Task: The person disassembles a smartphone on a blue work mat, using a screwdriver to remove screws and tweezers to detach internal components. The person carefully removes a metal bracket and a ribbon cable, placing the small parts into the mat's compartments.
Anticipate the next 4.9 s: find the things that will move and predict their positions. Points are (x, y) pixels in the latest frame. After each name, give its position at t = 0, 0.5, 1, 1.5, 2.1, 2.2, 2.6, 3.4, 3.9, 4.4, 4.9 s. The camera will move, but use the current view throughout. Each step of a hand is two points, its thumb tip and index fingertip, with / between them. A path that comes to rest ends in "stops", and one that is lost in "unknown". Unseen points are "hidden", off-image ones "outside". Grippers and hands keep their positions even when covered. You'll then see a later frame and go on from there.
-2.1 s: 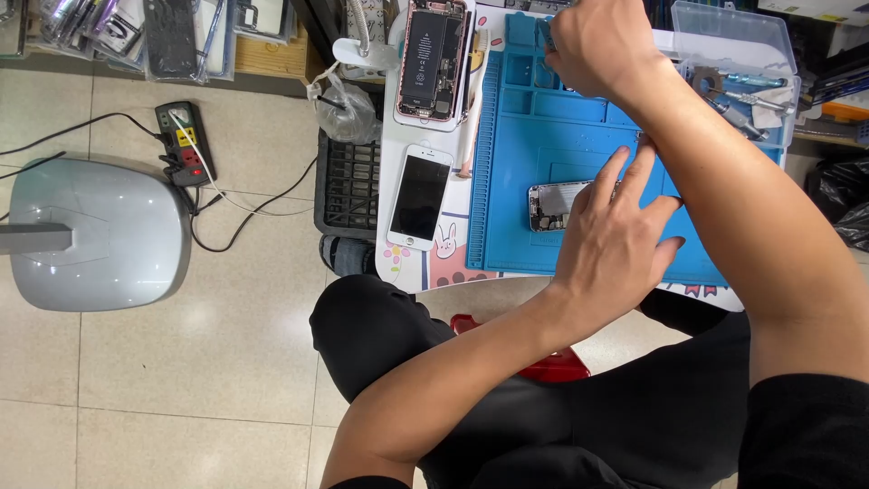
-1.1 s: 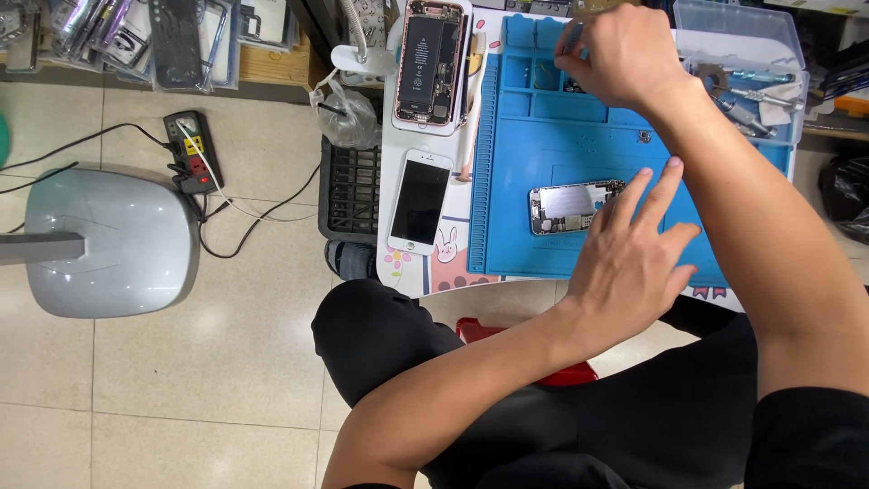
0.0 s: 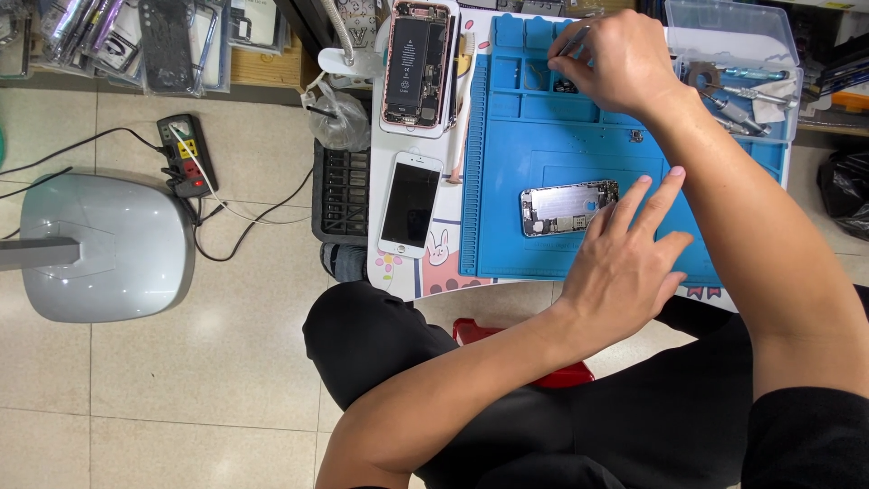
metal tweezers: (570, 48) (579, 47) (583, 49) (696, 107) (773, 229) (778, 229) (777, 223) (779, 215) (785, 224) (765, 203) (857, 153)
tiny metal bracket: hidden hidden hidden (624, 101) (684, 204) (687, 201) (687, 195) (685, 196) (689, 192) (637, 166) hidden
left hand: (676, 276)/(681, 246) (677, 279)/(682, 249) (672, 279)/(681, 247) (660, 190)/(654, 173) (686, 214)/(682, 201) (688, 213)/(683, 199) (683, 210)/(679, 199) (681, 211)/(674, 200) (678, 204)/(678, 196) (632, 164)/(637, 163) (574, 74)/(583, 61)
right hand: (554, 60)/(556, 53) (555, 61)/(555, 56) (556, 62)/(556, 59) (663, 100)/(662, 102) (716, 213)/(720, 219) (723, 208)/(725, 217) (731, 200)/(727, 208) (733, 194)/(731, 207) (730, 205)/(734, 205) (714, 184)/(720, 182) (829, 148)/(825, 146)

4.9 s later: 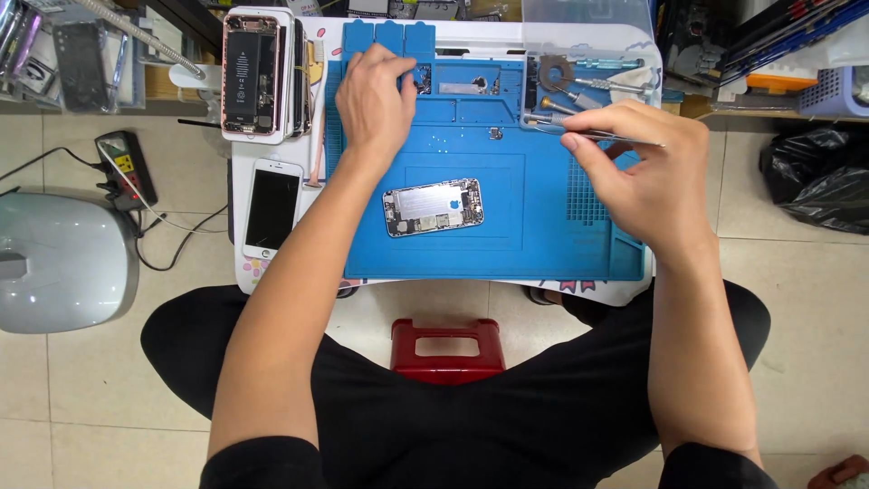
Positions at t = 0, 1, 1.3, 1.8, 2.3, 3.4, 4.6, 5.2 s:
opened silver phone chassis: (433, 208) (439, 207) (440, 202) (450, 206) (451, 203) (458, 223) stops
metal tweezers: (597, 134) (592, 177) (584, 175) stops
silver precision screwdriver: (584, 99) (584, 99) (584, 99) (584, 99) (574, 97) (496, 152) (456, 164) (454, 164)
left hand: (407, 75)/(413, 61) (441, 228)/(442, 177) (438, 220)/(433, 179) (459, 219)/(438, 189) (464, 211)/(440, 189) (465, 246)/(462, 176) (459, 231)/(438, 182) (458, 236)/(440, 184)
right hand: (568, 132)/(562, 130) (583, 186)/(588, 174) (585, 147)/(591, 146) (582, 97)/(588, 87) (585, 103)/(589, 91) (488, 164)/(499, 155) (455, 175)/(461, 168) (451, 175)/(459, 168)

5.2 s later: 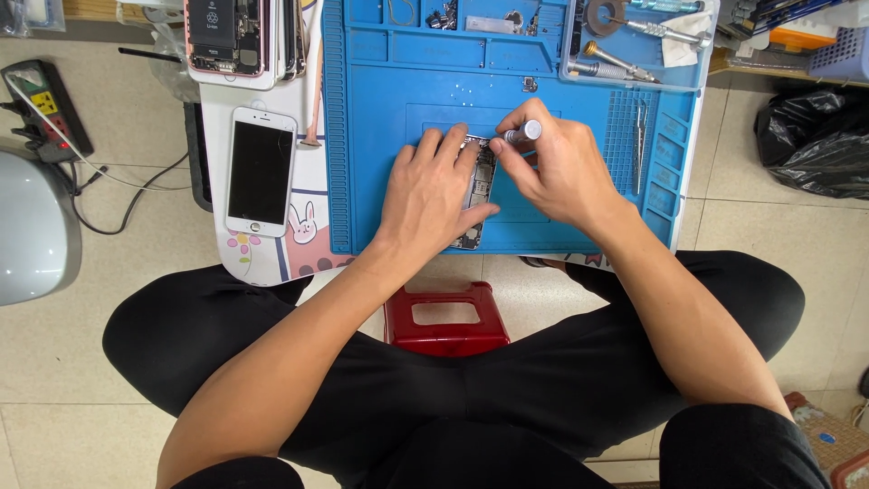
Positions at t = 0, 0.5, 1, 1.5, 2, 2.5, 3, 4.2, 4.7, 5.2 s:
silver precision screwdriver: (519, 133) (518, 133) (507, 137) (504, 138) (500, 139) (497, 140) (504, 132) (522, 135) (677, 29) (643, 47)
left hand: (489, 211)/(473, 149) (488, 212)/(473, 148) (456, 255)/(482, 150) (452, 255)/(468, 152) (457, 251)/(472, 160) (466, 251)/(483, 157) (468, 251)/(478, 145) (467, 247)/(477, 146) (482, 209)/(476, 143) (482, 209)/(470, 144)
right hand: (498, 142)/(507, 134) (498, 144)/(505, 133) (493, 135)/(500, 116) (494, 128)/(500, 122) (493, 133)/(503, 140) (494, 131)/(512, 133) (493, 126)/(517, 126) (512, 137)/(516, 123) (656, 33)/(671, 17) (649, 53)/(659, 44)

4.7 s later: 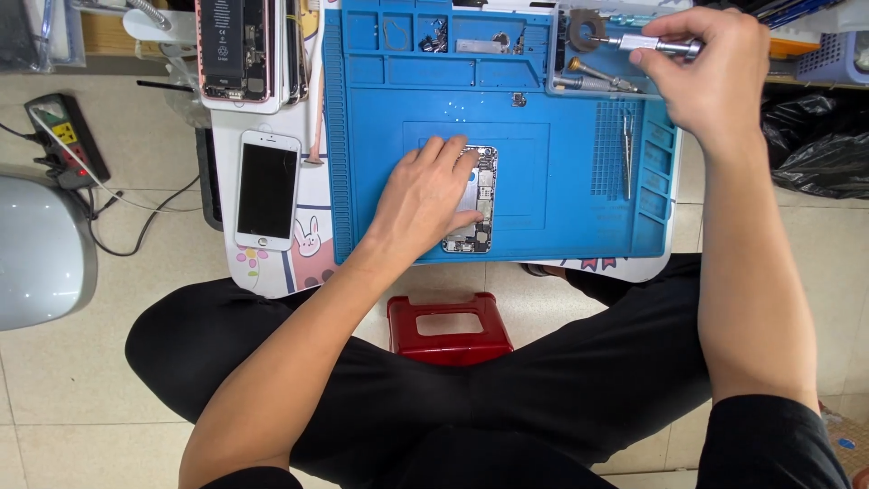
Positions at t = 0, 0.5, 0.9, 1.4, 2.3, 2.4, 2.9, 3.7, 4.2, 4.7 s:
metal tweezers: (627, 152) (627, 152) (626, 155) (523, 177) (527, 155) stops
silver precision screwdriver: (649, 43) (622, 60) stops
left hand: (478, 218)/(470, 155) (478, 218)/(464, 157) (477, 216)/(463, 157) (467, 222)/(466, 157) (466, 222)/(470, 158) (467, 221)/(472, 157) (467, 222)/(472, 156) (468, 222)/(475, 156) (465, 230)/(474, 157) (467, 231)/(474, 157)
right hand: (633, 47)/(646, 32) (631, 65)/(639, 56) (627, 141)/(640, 153) (547, 161)/(528, 141) (501, 157)/(501, 155) stops

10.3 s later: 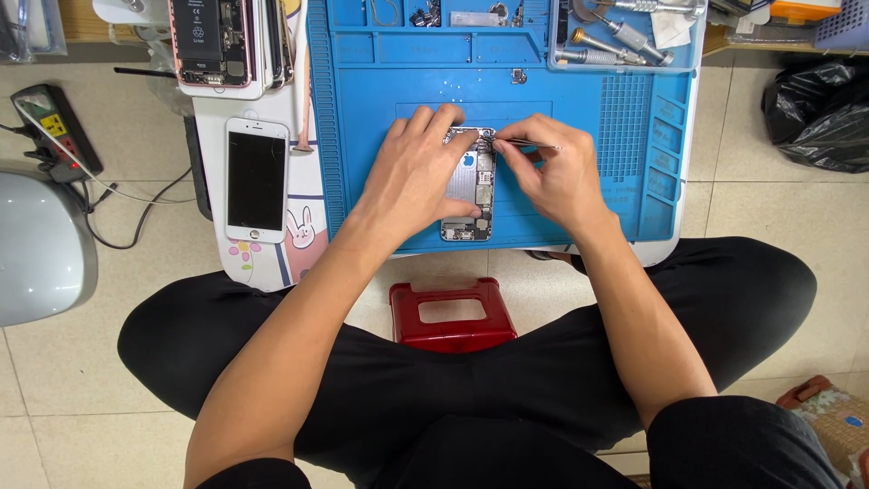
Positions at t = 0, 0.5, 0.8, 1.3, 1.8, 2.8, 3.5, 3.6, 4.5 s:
metal tweezers: (521, 143) (520, 143) (518, 144) (534, 133) (537, 125) (540, 119) stops
left hand: (466, 217)/(470, 140) (465, 214)/(471, 140) (466, 215)/(469, 142) (462, 200)/(465, 145) (461, 194)/(465, 144) (464, 143)/(461, 143) stops
right hand: (500, 140)/(498, 141) (501, 142)/(499, 141) (500, 143)/(497, 142) (504, 132)/(505, 132) (506, 125)/(505, 131) stops

